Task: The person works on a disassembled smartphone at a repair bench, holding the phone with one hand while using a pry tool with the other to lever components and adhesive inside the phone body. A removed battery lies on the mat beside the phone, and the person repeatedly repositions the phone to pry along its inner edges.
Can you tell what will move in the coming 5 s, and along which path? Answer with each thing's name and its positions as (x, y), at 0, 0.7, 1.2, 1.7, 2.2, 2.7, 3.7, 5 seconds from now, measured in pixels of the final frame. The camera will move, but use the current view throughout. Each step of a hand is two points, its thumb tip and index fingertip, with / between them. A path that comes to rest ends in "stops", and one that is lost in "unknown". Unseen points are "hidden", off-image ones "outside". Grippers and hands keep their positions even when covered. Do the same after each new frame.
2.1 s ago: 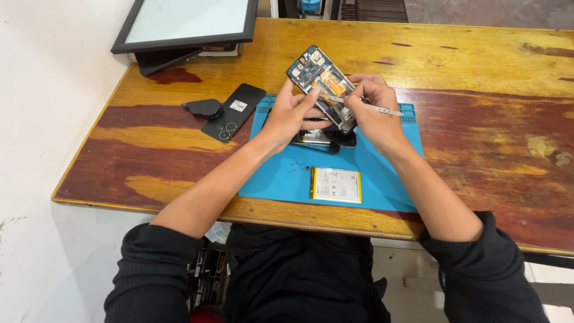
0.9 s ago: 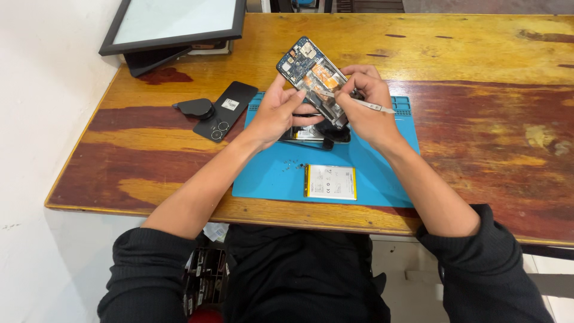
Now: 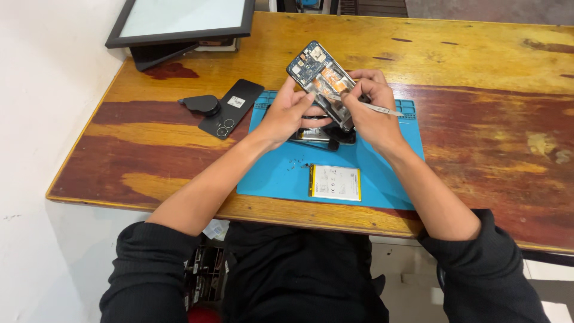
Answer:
thin metal pry tool: (368, 107) (363, 106) (359, 111) (354, 113) (370, 107) (365, 110) (371, 104) (355, 113)
left hand: (312, 95)/(312, 70) (314, 98)/(315, 78) (315, 99)/(317, 79) (316, 102)/(319, 87) (317, 98)/(320, 82) (316, 98)/(320, 82) (315, 97)/(318, 80) (317, 102)/(310, 81)
right hand: (344, 94)/(351, 107) (343, 97)/(350, 109) (339, 99)/(346, 109) (334, 103)/(343, 111) (347, 95)/(354, 109) (342, 98)/(350, 110) (351, 91)/(359, 106) (336, 100)/(347, 112)

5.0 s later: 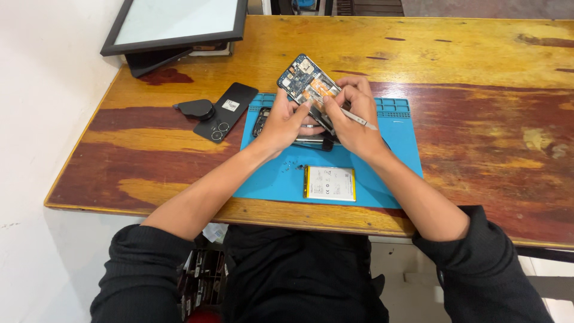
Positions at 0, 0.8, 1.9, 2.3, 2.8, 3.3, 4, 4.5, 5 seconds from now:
opened smartphone body: (315, 92) (314, 92) (314, 93) (317, 93) (320, 93) (320, 96) (316, 95) (307, 103) (312, 112)
thin metal pry tool: (346, 113) (348, 111) (345, 113) (350, 110) (354, 113) (355, 114) (366, 105) (355, 109) (351, 116)
left hand: (309, 103)/(302, 82) (308, 103)/(302, 83) (308, 105)/(304, 89) (311, 104)/(306, 87) (315, 105)/(311, 89) (314, 107)/(310, 91) (307, 97)/(306, 83) (308, 94)/(303, 78) (308, 100)/(310, 81)
right hand: (326, 101)/(338, 112) (330, 100)/(341, 112) (328, 98)/(338, 111) (332, 97)/(341, 110) (334, 97)/(343, 112) (334, 100)/(339, 113) (341, 94)/(342, 96) (330, 107)/(330, 100) (327, 119)/(327, 115)

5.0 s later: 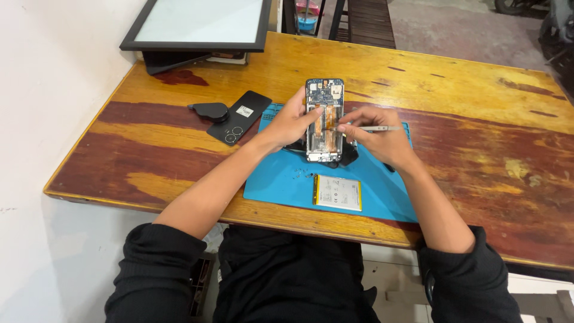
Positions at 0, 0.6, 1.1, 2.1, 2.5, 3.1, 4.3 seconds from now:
thin metal pry tool: (366, 128) (358, 120) (348, 119) (338, 117) (335, 122) (336, 121) (344, 120)
left hand: (321, 109)/(324, 90) (323, 116)/(328, 99) (324, 118)/(328, 103) stops
right hand: (341, 129)/(341, 125) (344, 126)/(343, 130) (334, 124)/(334, 132) (324, 123)/(328, 129) (325, 138)/(328, 135) (326, 136)/(326, 129) (333, 137)/(335, 131)

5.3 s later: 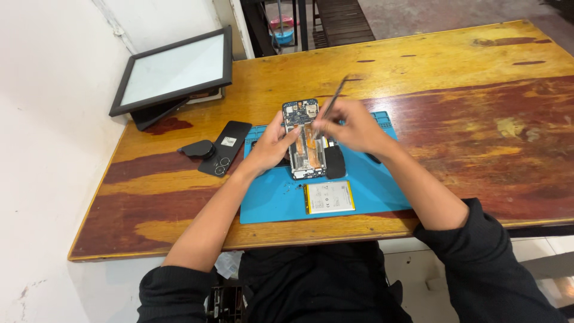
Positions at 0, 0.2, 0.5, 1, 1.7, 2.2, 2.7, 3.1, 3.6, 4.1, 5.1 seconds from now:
thin metal pry tool: (330, 106) (335, 106) (329, 108) (329, 110) (335, 114) (341, 112) (334, 122) (344, 145) (334, 125) stops
right hand: (314, 127)/(316, 124) (318, 120)/(321, 119) (312, 123)/(316, 121) (310, 123)/(309, 121) (317, 132)/(315, 123) (324, 119)/(319, 117) (351, 111)/(316, 120) (335, 142)/(324, 137) (336, 129)/(320, 123) (333, 127)/(318, 121) (331, 128)/(317, 122)

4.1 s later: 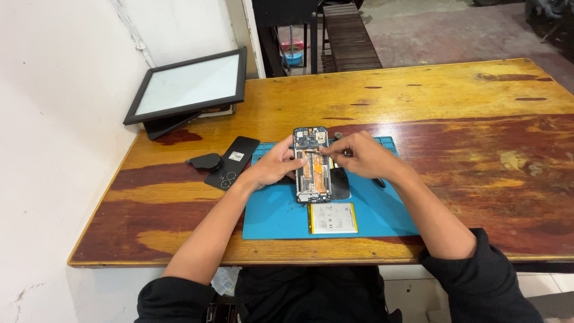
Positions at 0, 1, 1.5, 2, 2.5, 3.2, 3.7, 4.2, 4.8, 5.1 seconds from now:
left hand: (306, 160)/(309, 140) (304, 159)/(309, 139) (302, 157)/(308, 136) (302, 152)/(303, 136) (304, 159)/(298, 128) stops

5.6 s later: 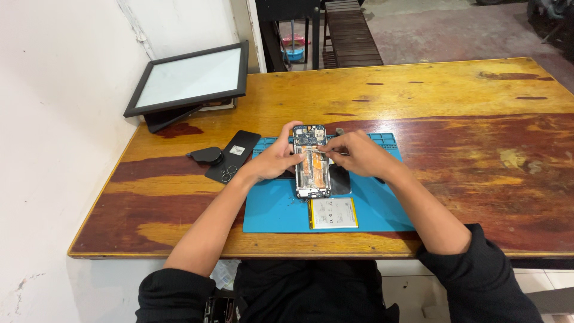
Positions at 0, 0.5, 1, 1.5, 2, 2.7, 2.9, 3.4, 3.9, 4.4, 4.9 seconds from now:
right hand: (330, 156)/(321, 149) (328, 155)/(320, 149) (328, 156)/(318, 150) (323, 159)/(309, 150) stops

